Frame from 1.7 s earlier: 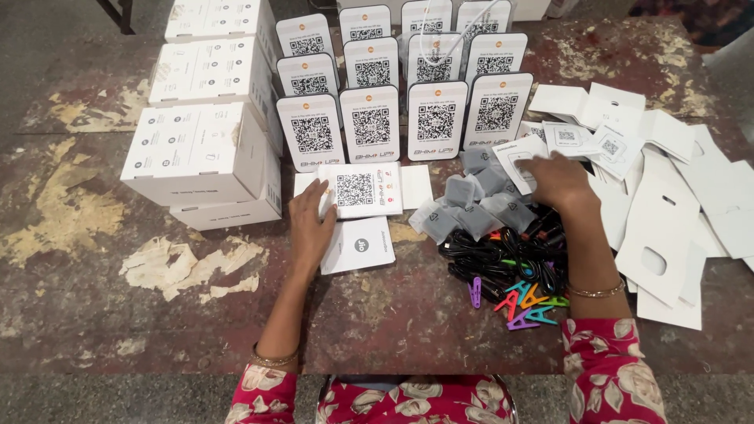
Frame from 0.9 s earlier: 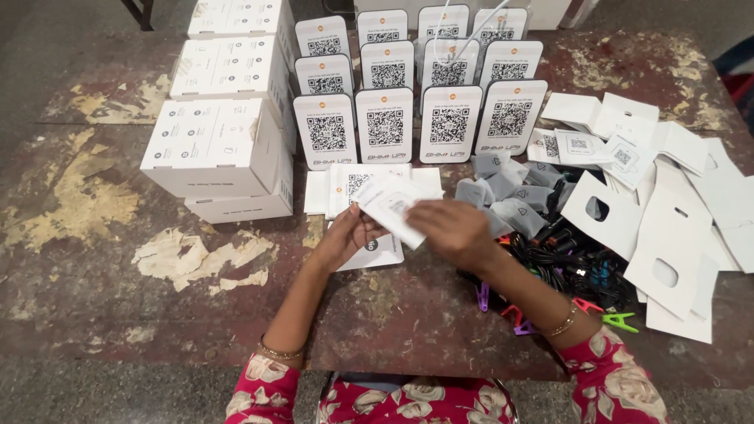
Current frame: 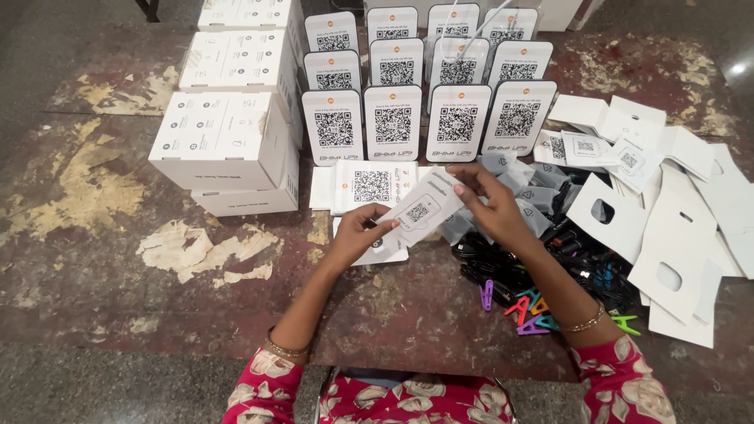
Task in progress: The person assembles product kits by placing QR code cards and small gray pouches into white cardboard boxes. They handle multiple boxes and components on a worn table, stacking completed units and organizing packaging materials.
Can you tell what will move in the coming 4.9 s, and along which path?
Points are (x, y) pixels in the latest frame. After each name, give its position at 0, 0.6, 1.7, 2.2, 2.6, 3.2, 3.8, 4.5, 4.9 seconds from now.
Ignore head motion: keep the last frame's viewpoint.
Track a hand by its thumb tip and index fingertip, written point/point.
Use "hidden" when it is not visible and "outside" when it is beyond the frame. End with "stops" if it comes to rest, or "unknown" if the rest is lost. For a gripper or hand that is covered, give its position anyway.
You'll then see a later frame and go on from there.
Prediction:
white QR instruction leaflet: (422, 208) (428, 210) (374, 229) (371, 238) (371, 238) (379, 236) (389, 241) stops
white QR instruction leaflet: (586, 148) (586, 148) (586, 148) (586, 148) (586, 148) (586, 148) (588, 148) (544, 188) (452, 231)
left hand: (395, 226)/(395, 221) (394, 222)/(396, 218) (353, 218)/(350, 207) (346, 228)/(340, 221) (344, 228)/(338, 221) (344, 226)/(338, 217) (355, 215)/(351, 205) (371, 221)/(369, 213) (413, 255)/(415, 213)
right hand: (454, 191)/(449, 173) (456, 199)/(455, 196) (422, 232)/(418, 204) (417, 242)/(409, 216) (419, 239)/(410, 216) (418, 238)/(409, 214) (573, 170)/(585, 129) (544, 200)/(538, 191) (464, 225)/(450, 220)

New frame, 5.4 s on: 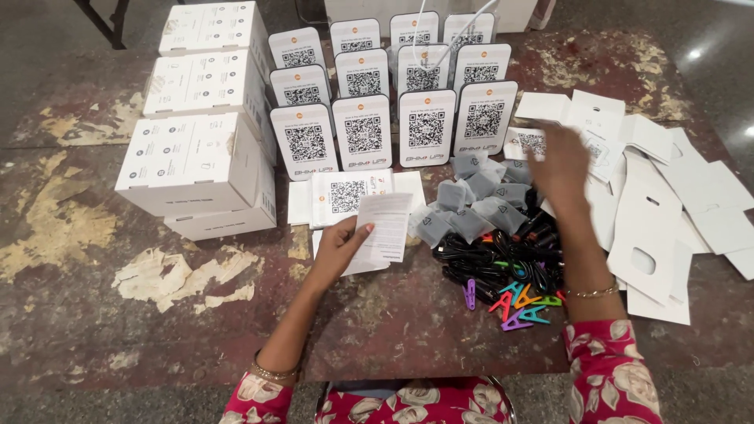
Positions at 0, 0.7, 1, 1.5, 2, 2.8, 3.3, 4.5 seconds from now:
white QR instruction leaflet: (383, 227) (376, 221) (380, 222) (378, 217) (396, 251) (410, 222) (362, 240) (351, 252)
white QR instruction leaflet: (598, 152) (527, 135) (473, 140) (389, 219) (400, 249) (411, 219) (363, 234) (352, 249)
left hand: (370, 227)/(377, 226) (360, 220)/(372, 217) (359, 220)/(375, 222) (363, 223)/(380, 223) (382, 241)/(394, 234) (381, 235)/(381, 226) (332, 228)/(333, 217) (315, 247)/(308, 234)
right hand: (526, 150)/(539, 124) (556, 129)/(553, 116) (504, 147)/(499, 129) (384, 259)/(373, 246) (411, 221)/(409, 185) (441, 214)/(439, 210) (401, 241)/(396, 205) (397, 263)/(381, 226)

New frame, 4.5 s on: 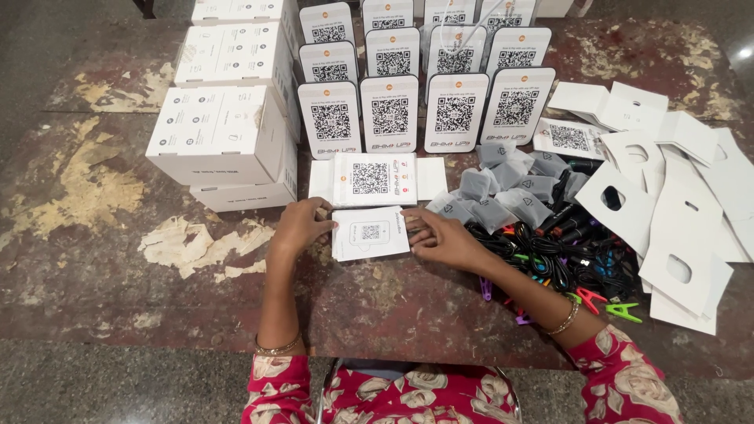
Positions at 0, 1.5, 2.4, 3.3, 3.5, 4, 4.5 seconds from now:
QR code card in plastic sleeve: (569, 138) (520, 140) (403, 177) (373, 175) stops
left hand: (335, 227)/(328, 214) (360, 210)/(361, 205) (361, 201)/(361, 190) (335, 188)/(330, 172) (334, 192)/(329, 177) (335, 195)/(331, 182) (338, 198)/(334, 185)
right hand: (416, 250)/(403, 211) (560, 127)/(587, 111) (411, 214)/(416, 184) (419, 204)/(424, 169) (419, 205)/(420, 169) (418, 208)/(408, 180) (416, 207)/(412, 197)

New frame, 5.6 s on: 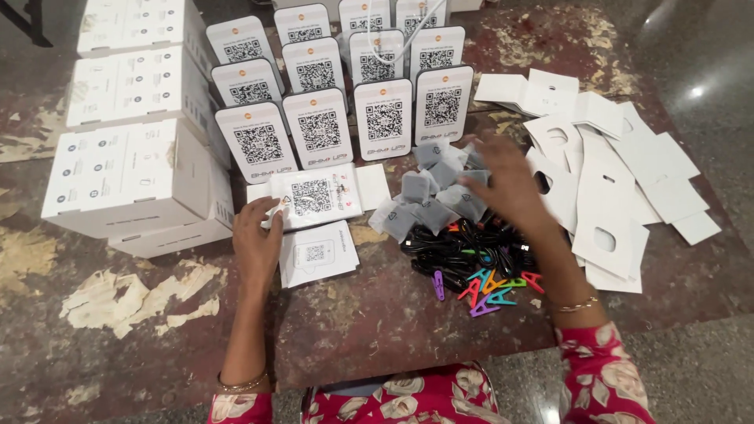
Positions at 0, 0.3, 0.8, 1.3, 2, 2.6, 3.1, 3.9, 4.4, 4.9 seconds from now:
flat white cardboard insert with cutouts: (554, 188) (536, 182) (536, 159) (538, 162) (505, 181) (485, 184) (483, 182) (475, 180) (475, 185) (490, 192)
flat white cardboard insert with cutouts: (604, 204) (604, 204) (604, 204) (604, 204) (604, 204) (604, 204) (588, 202) (511, 197) (514, 198) (511, 185)
left hand: (279, 214)/(278, 201) (282, 215)/(281, 203) (281, 214)/(280, 201) (283, 215)/(284, 202) (432, 210)/(417, 161) (462, 191)/(459, 164) (457, 190)/(452, 165) (466, 179)/(459, 165) (470, 186)/(465, 182) (468, 180)/(467, 196)
right hand: (461, 180)/(473, 138) (518, 207)/(533, 162) (501, 177)/(511, 146) (522, 140)/(542, 90) (464, 115)/(484, 92) (536, 144)/(548, 120) (553, 179)/(613, 140) (483, 171)/(500, 136) (494, 182)/(509, 151) (509, 167)/(522, 145)

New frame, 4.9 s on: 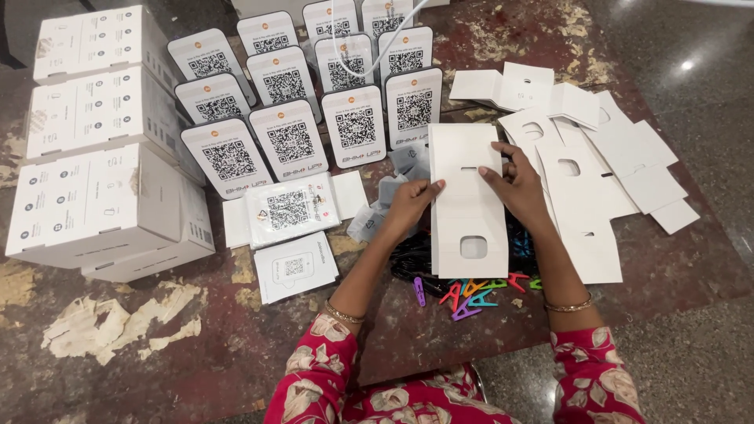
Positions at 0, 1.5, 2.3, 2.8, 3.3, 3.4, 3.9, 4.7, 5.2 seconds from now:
flat white cardboard insert with cutouts: (462, 198) (457, 201) (449, 204) (453, 206) (453, 206) (453, 206) (479, 176) (467, 174) (428, 173)
flat white cardboard insert with cutouts: (469, 200) (463, 204) (457, 208) (461, 205) (462, 205) (464, 205) (496, 170) (484, 172) (433, 168)
flat white cardboard insert with cutouts: (581, 210) (496, 216) (486, 203) (469, 204) (467, 204) (468, 204) (488, 171) (473, 170) (433, 174)
left hand: (443, 184)/(444, 199) (447, 201)/(443, 184) (441, 196)/(440, 188) (441, 193)/(441, 189) (436, 188)/(439, 187) (435, 188)/(440, 188) (447, 179)/(447, 162) (447, 181)/(444, 170) (415, 164)/(414, 152)
right hand: (481, 170)/(494, 146) (514, 158)/(518, 147) (502, 176)/(501, 170) (492, 182)/(494, 171) (520, 180)/(547, 155) (517, 174)/(532, 154) (511, 166)/(515, 142) (501, 174)/(512, 145) (513, 107)/(518, 84)

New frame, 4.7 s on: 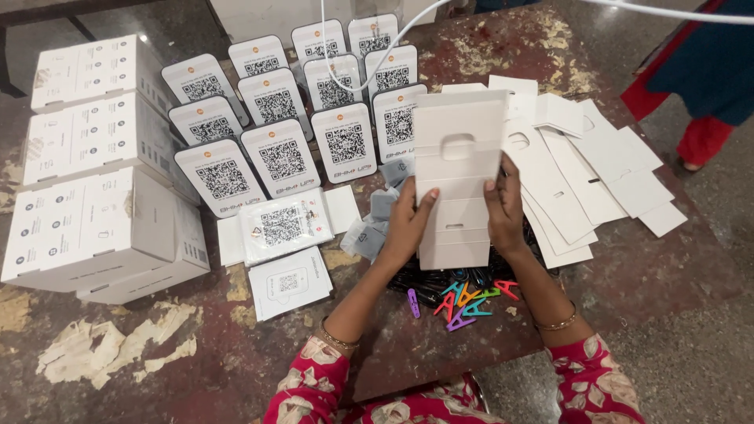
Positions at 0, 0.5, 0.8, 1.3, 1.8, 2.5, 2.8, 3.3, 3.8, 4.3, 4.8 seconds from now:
flat white cardboard insert with cutouts: (455, 183) (417, 183) (410, 179) (413, 184) (421, 188) (432, 196) (439, 196) (489, 147) (456, 99) stops
flat white cardboard insert with cutouts: (457, 181) (419, 183) (412, 179) (415, 184) (424, 188) (433, 196) (440, 196) (491, 146) (458, 98) stops
flat white cardboard insert with cutouts: (458, 179) (421, 184) (414, 180) (419, 185) (426, 189) (435, 196) (441, 196) (492, 144) (459, 97) stops
folded white cardboard insert: (516, 98) (516, 98) (508, 96) (519, 35) (569, 49) (555, 160) (558, 172) (576, 165) stops
left hand: (434, 191)/(432, 180) (403, 175)/(402, 164) (397, 173)/(395, 165) (402, 176)/(401, 163) (410, 180)/(407, 168) (417, 182)/(419, 171) (421, 181)/(423, 175) (475, 158)/(458, 137) (462, 150)/(440, 126) stops
right hand: (488, 181)/(497, 153) (497, 116)/(501, 94) (467, 119)/(460, 93) (523, 52)/(527, 26) (647, 1)/outside (569, 201)/(537, 178) (547, 243)/(531, 199) (525, 164)/(524, 144) (479, 100)/(468, 95) (481, 103)/(474, 102) (477, 98)/(480, 87)

